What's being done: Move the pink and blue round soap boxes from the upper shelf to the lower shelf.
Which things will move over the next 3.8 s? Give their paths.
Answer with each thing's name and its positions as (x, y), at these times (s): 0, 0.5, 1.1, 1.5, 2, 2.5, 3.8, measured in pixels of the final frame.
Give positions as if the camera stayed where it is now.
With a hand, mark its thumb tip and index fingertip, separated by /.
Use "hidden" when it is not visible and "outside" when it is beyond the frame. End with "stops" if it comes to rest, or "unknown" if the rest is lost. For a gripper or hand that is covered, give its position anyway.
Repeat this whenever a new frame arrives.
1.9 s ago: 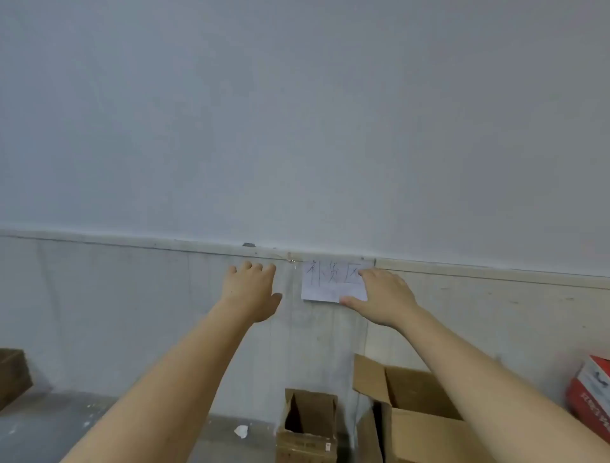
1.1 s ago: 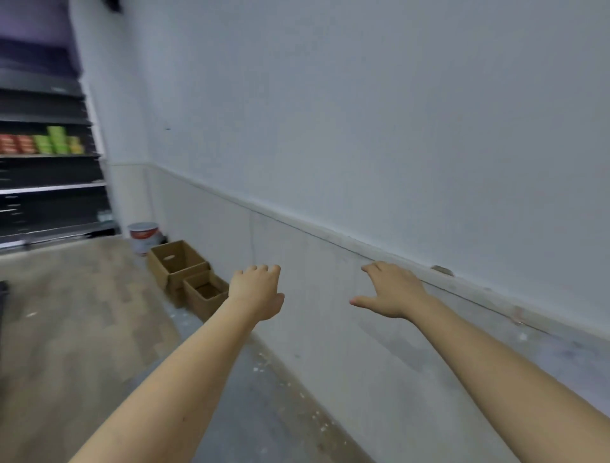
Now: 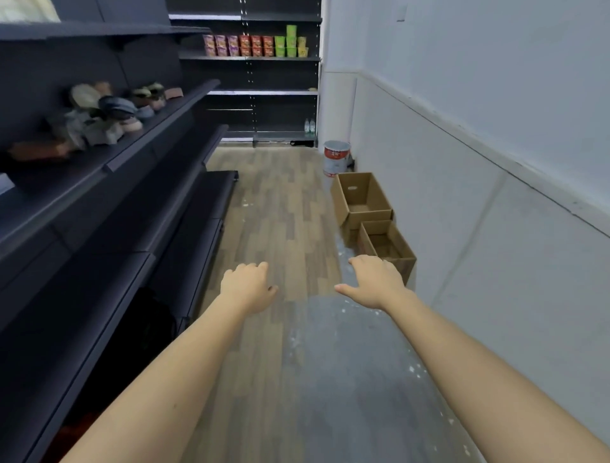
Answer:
left hand: (275, 281)/(262, 271) (289, 216)/(281, 213) (281, 171)/(274, 170) (262, 142)/(256, 140) (241, 131)/(235, 128) (215, 116)/(205, 115) (148, 126)/(134, 121)
right hand: (333, 283)/(351, 260) (323, 206)/(333, 194) (302, 172)/(308, 165) (281, 142)/(286, 137) (257, 130)/(260, 125) (229, 115)/(227, 110) (156, 113)/(144, 108)

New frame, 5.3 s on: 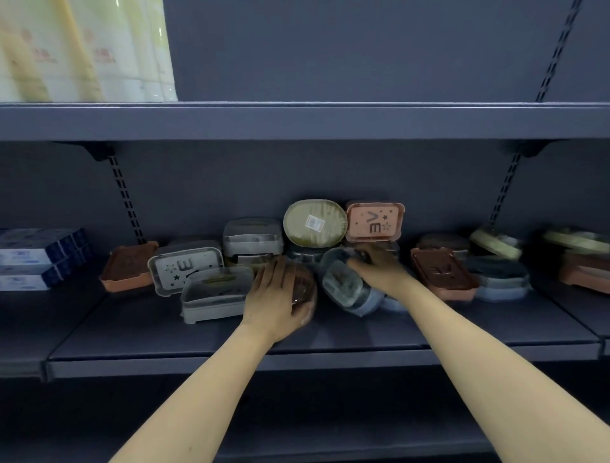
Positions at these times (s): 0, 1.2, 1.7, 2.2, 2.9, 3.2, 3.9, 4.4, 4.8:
pink oval soap box: (291, 291) (288, 295) (288, 309) (281, 320) (282, 329) (273, 356) (231, 444) (247, 432) (263, 410)
blue oval soap box: (349, 283) (345, 315) (351, 317) (360, 321) (361, 328) (358, 347) (326, 433) (310, 435) (315, 412)
left hand: (312, 299)/(290, 268) (300, 298)/(294, 269) (290, 314)/(294, 286) (274, 323)/(289, 294) (291, 365)/(292, 294) (284, 389)/(285, 318) outside/(247, 399) (258, 458)/(255, 397) (267, 437)/(268, 386)
right hand: (347, 257)/(347, 257) (316, 329)/(320, 273) (332, 338)/(336, 283) (343, 349)/(353, 300) (349, 358)/(349, 295) (352, 390)/(346, 322) outside/(319, 427) (302, 459)/(301, 401) (308, 434)/(307, 386)

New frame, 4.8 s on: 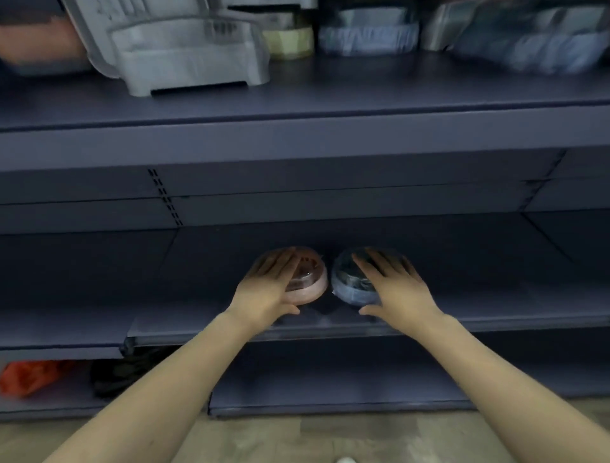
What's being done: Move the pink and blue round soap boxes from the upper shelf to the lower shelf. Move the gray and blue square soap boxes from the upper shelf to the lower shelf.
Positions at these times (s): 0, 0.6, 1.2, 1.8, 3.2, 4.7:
pink oval soap box: (293, 276) (296, 249) (299, 234) (293, 232) stops
blue oval soap box: (366, 277) (351, 250) (349, 231) (358, 228) stops
gray rectangular soap box: (189, 54) (189, 54) (189, 54) (189, 54) (207, 58) (287, 90)
blue oval soap box with clear lid: (529, 38) (529, 38) (529, 38) (529, 38) (529, 38) (489, 41)
left hand: (301, 307)/(299, 247) (305, 264)/(301, 222) (307, 245)/(306, 208) (313, 275)/(320, 240) outside (326, 42)/outside
right hand: (357, 303)/(354, 246) (344, 265)/(343, 227) (343, 244)/(341, 207) (343, 272)/(344, 239) outside (453, 44)/outside

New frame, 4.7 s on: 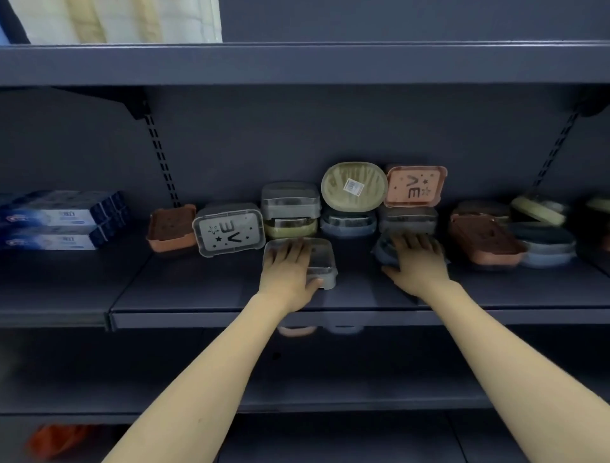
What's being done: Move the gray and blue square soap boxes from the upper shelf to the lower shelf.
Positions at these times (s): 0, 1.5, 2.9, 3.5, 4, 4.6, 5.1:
gray rectangular soap box: (300, 263) (297, 345) (301, 371) (304, 350) (303, 349) (297, 347) (297, 347)
blue oval soap box with clear lid: (405, 251) (380, 339) (351, 374) (344, 352) stops
left hand: (322, 273)/(309, 236) (304, 385)/(306, 313) (311, 394)/(304, 350) (312, 365)/(307, 330) (313, 367)/(305, 331) (277, 375)/(274, 344) (279, 309)/(276, 282)
right hand: (383, 264)/(393, 229) (369, 387)/(368, 317) (346, 394)/(342, 354) (341, 367)/(335, 335) (344, 369)/(340, 337) (340, 392)/(337, 362) (324, 336)/(322, 308)

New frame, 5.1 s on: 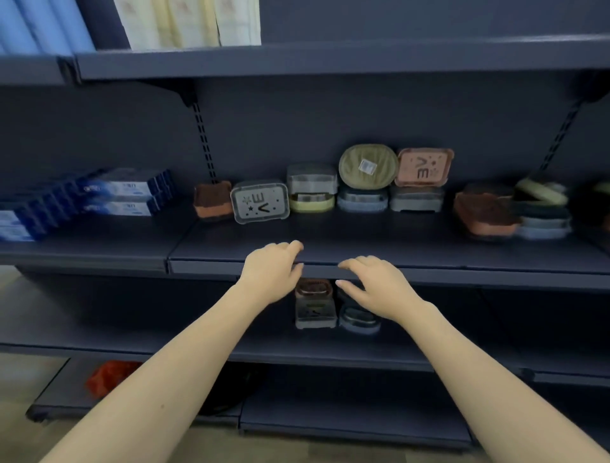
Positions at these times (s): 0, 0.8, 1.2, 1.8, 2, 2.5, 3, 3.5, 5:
gray lettered soap box: (259, 201) (265, 205) (272, 214) (290, 229) (286, 231) (289, 232) (286, 233) (287, 231) (299, 348)
gray soap box with clear lid: (312, 179) (312, 179) (312, 179) (312, 179) (312, 179) (312, 179) (308, 179) (306, 181) (373, 343)
left hand: (303, 256)/(301, 238) (277, 199)/(260, 162) (275, 208)/(266, 183) (282, 245)/(289, 211) (284, 252)/(288, 223) (306, 226)/(291, 200) (300, 240)/(286, 200) (298, 241)/(287, 201) (314, 368)/(305, 315)
right hand: (338, 279)/(337, 261) (339, 233)/(337, 216) (327, 229)/(327, 214) (325, 230)/(327, 216) (328, 232)/(330, 217) (324, 214)/(324, 197) (306, 197)/(301, 159) (307, 196)/(301, 165) (371, 385)/(370, 336)

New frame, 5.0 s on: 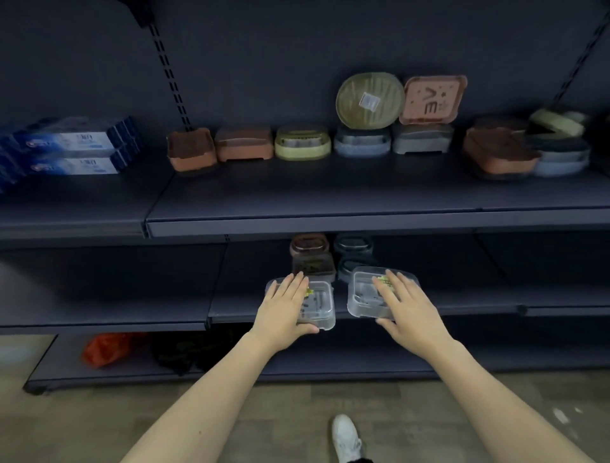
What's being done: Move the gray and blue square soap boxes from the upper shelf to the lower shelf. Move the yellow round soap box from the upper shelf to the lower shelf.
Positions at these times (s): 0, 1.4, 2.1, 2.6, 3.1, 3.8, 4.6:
gray lettered soap box: (303, 304) (316, 293) stops
gray soap box with clear lid: (380, 292) (359, 293) stops
yellow oval soap box: (369, 100) (369, 100) (369, 100) (369, 100) (369, 100) (369, 103) (359, 147)
left hand: (321, 323)/(307, 269) (326, 305)/(317, 272) (336, 293)/(339, 271) (314, 207)/(319, 186) (293, 144)/(294, 124) (292, 159)/(294, 140) (314, 165)/(314, 146)
right hand: (381, 334)/(377, 285) (357, 305)/(357, 289) (353, 299)/(356, 283) (354, 203)/(360, 203) (363, 133)/(361, 111) (378, 114)/(378, 65) (372, 180)/(365, 139)

